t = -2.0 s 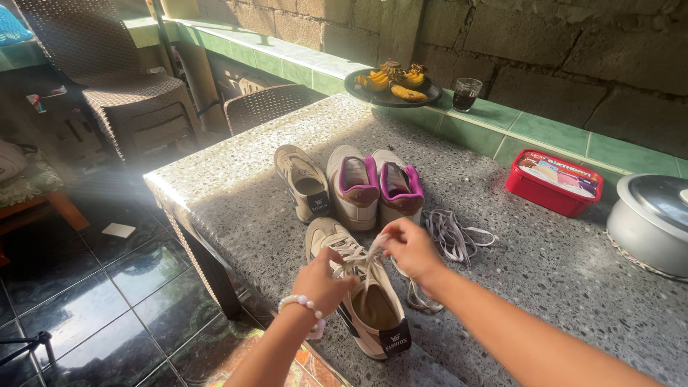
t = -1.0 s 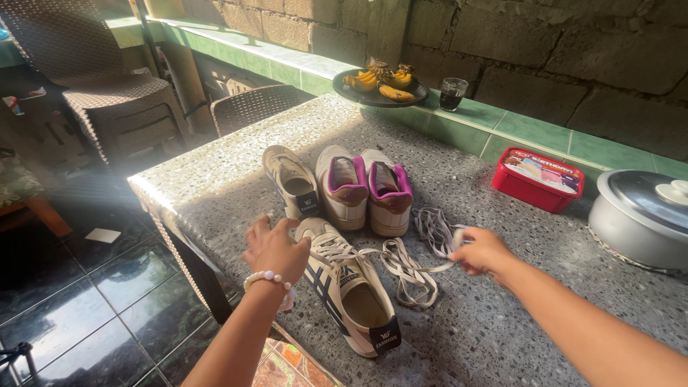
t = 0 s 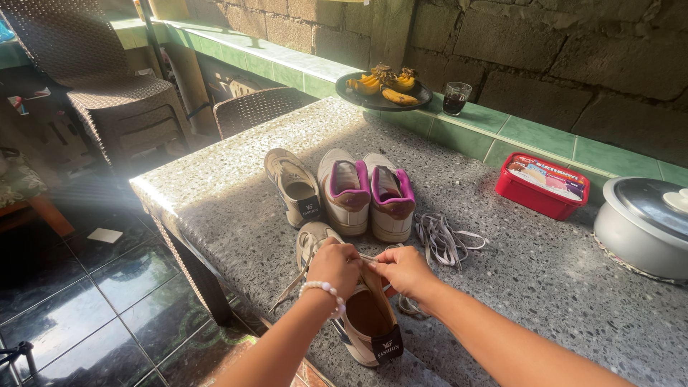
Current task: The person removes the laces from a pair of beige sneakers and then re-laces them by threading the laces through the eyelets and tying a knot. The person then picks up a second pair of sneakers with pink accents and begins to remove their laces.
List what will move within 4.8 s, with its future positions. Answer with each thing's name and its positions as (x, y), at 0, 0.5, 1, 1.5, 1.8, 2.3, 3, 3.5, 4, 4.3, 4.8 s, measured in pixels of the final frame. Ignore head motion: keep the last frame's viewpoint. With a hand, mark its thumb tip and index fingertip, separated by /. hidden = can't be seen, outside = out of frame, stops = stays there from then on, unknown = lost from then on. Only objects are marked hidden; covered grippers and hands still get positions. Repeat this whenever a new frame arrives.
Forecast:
off-white flat shoelace: (350, 257) (337, 259) (354, 260) (346, 252) (351, 260) (335, 266) (333, 255) (354, 258) (348, 259) (336, 263) (345, 257)
left hand: (357, 262)/(356, 262) (306, 253)/(308, 259) (347, 250)/(349, 248) (358, 263)/(358, 260) (361, 249)/(363, 252) (311, 269)/(304, 272) (358, 268)/(354, 254) (354, 256)/(354, 257) (340, 243)/(342, 248) (325, 248)/(322, 256) (356, 287)/(336, 286)
right hand: (371, 264)/(370, 271) (371, 266)/(371, 272) (370, 267)/(369, 273) (371, 266)/(369, 273) (369, 266)/(366, 273) (369, 268)/(369, 276) (368, 268)/(366, 275) (367, 267)/(367, 274) (368, 268)/(368, 275) (369, 269)/(369, 275) (364, 267)/(364, 251)

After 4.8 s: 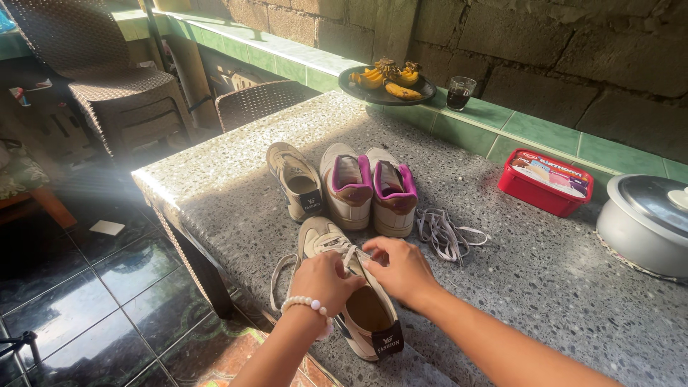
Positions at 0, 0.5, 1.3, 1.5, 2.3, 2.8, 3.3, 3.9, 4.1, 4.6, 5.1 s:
off-white flat shoelace: (346, 253) (335, 254) (347, 258) (351, 257) (340, 257) (365, 264) (338, 257) (354, 259) (370, 255) (342, 254) (352, 250)
left hand: (358, 283)/(337, 282) (324, 273)/(323, 283) (325, 270)/(322, 280) (326, 273)/(326, 278) (324, 270)/(323, 278) (326, 269)/(324, 278) (325, 269)/(323, 277) (325, 272)/(324, 277) (325, 272)/(325, 277) (333, 272)/(332, 276) (341, 267)/(346, 250)
right hand: (365, 263)/(365, 247) (336, 270)/(332, 261) (383, 250)/(377, 254) (382, 245)/(382, 251) (340, 275)/(344, 275) (399, 259)/(405, 268) (346, 268)/(335, 254) (377, 258)/(380, 262) (400, 248)/(402, 253) (350, 280)/(343, 252) (367, 284)/(380, 281)

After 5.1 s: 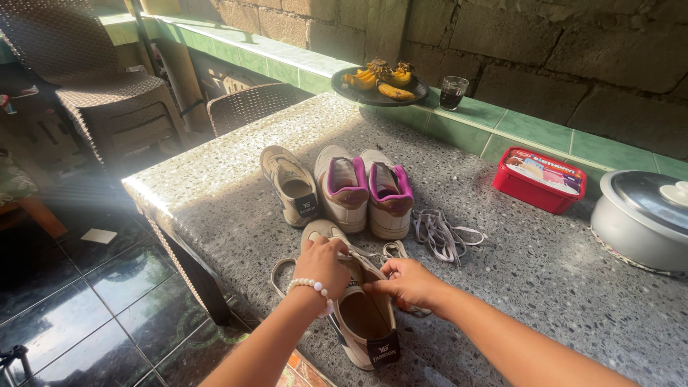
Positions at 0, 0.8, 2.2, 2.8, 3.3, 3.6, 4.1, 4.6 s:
off-white flat shoelace: (350, 253) (375, 258) (348, 253) (336, 259) (347, 247) (347, 247) (352, 254) (353, 255)
left hand: (340, 270)/(344, 253) (293, 246)/(303, 237) (349, 258)/(352, 261) (303, 271)/(309, 271) (352, 262)/(355, 255) (357, 265)/(356, 260) (355, 258)/(355, 258) (352, 238)/(356, 245)
right hand: (366, 287)/(379, 283) (425, 252)/(431, 252) (372, 262)/(372, 268) stops

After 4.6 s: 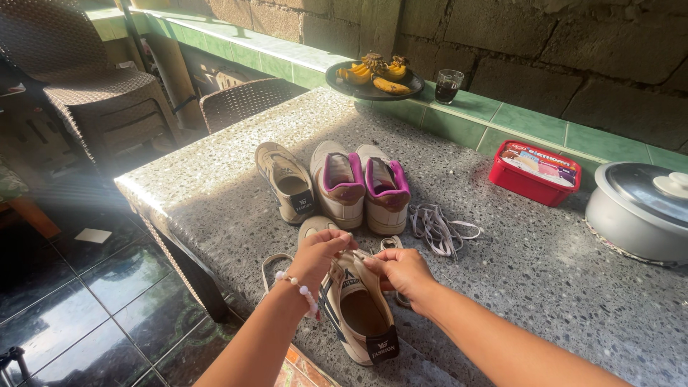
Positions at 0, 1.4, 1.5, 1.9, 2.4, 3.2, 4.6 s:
off-white flat shoelace: (348, 253) (351, 259) (348, 258) (334, 257) (340, 250) (347, 255) (331, 250)
left hand: (347, 235)/(351, 242) (354, 254)/(355, 254) (351, 246)/(354, 248) (322, 249)/(316, 266) (346, 258)/(348, 259) (347, 251)/(351, 251) (319, 277)/(322, 272)
right hand: (367, 260)/(367, 266) (367, 263)/(366, 267) (367, 263)/(366, 268) (367, 265)/(368, 271) (365, 262)/(366, 268) (367, 264)/(368, 270) (346, 253)/(338, 238)

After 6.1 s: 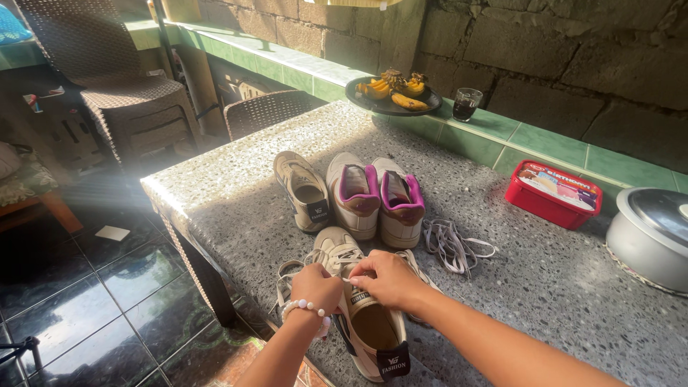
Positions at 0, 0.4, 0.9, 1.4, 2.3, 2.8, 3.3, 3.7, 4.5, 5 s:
off-white flat shoelace: (347, 264) (357, 266) (375, 264) (364, 262) (375, 264) (340, 269) (348, 261) (361, 265) (352, 260) (353, 260)
right hand: (353, 281)/(354, 277) (376, 260)/(376, 266) (395, 245)/(396, 233) (347, 294)/(341, 268) (400, 251)/(405, 258) (348, 272)/(338, 262) (346, 283)/(347, 282) (381, 264)/(383, 271) (348, 278)/(340, 262) (350, 283)/(352, 276)

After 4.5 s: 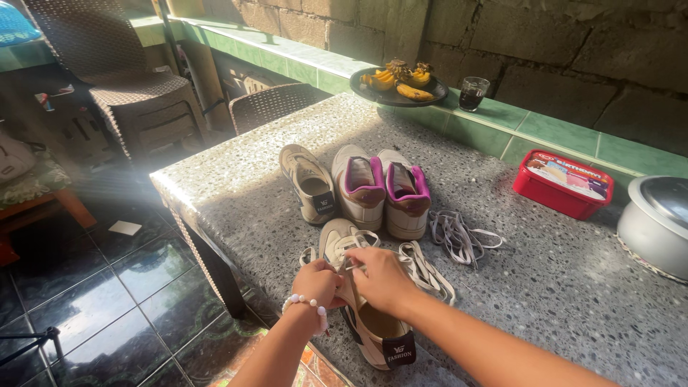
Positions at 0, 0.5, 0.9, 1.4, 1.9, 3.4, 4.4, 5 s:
off-white flat shoelace: (358, 249) (359, 249) (363, 246) (376, 250) (352, 249) (368, 245) (345, 255) (364, 249)
left hand: (340, 276)/(340, 277) (341, 275)/(341, 277) (342, 277)/(342, 278) (342, 277)/(343, 278) (342, 278)/(344, 276) (369, 257)/(368, 244) (322, 252)/(326, 255) (365, 254)/(365, 251)
right hand: (354, 267)/(346, 252) (356, 271)/(358, 265) (366, 270)/(379, 276) (403, 239)/(405, 237) (359, 262)/(349, 240) (383, 255)/(382, 255) (381, 259)/(380, 260) (381, 259)/(379, 261)

